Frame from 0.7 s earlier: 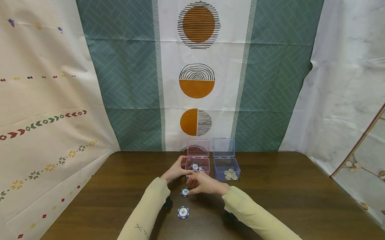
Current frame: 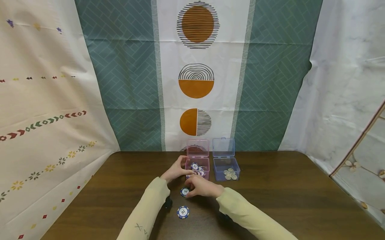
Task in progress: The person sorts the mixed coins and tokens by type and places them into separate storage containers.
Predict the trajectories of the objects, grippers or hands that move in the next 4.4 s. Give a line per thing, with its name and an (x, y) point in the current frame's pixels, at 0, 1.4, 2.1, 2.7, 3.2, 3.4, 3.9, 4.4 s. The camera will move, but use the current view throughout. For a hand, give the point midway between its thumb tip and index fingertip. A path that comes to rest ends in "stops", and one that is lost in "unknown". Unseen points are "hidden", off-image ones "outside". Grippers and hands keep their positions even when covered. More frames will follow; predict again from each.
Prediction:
dark-edged white poker chip: (185, 192) (188, 194) (195, 185) (204, 174) (203, 162) (201, 158) stops
right hand: (183, 192) (185, 195) (193, 186) (201, 176) (200, 164) (199, 160) (199, 156) (199, 157)

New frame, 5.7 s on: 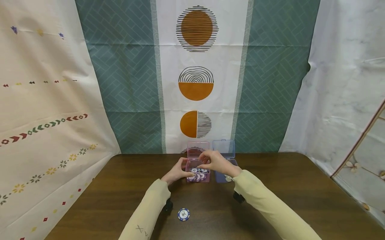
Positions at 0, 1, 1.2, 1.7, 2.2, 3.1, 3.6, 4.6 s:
blue-edged white poker chip: (183, 215) (183, 215) (183, 215) (183, 215) (183, 214) (183, 210) (186, 203) (200, 182)
right hand: (197, 165) (188, 188) (188, 192) (185, 206) (182, 214) (182, 211) (184, 204) (197, 184)

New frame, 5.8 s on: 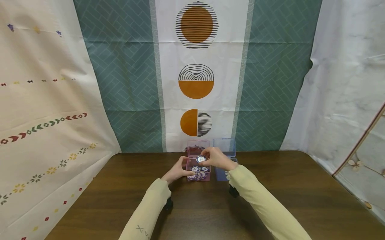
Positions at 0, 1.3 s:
blue-edged white poker chip: (201, 159) (201, 174)

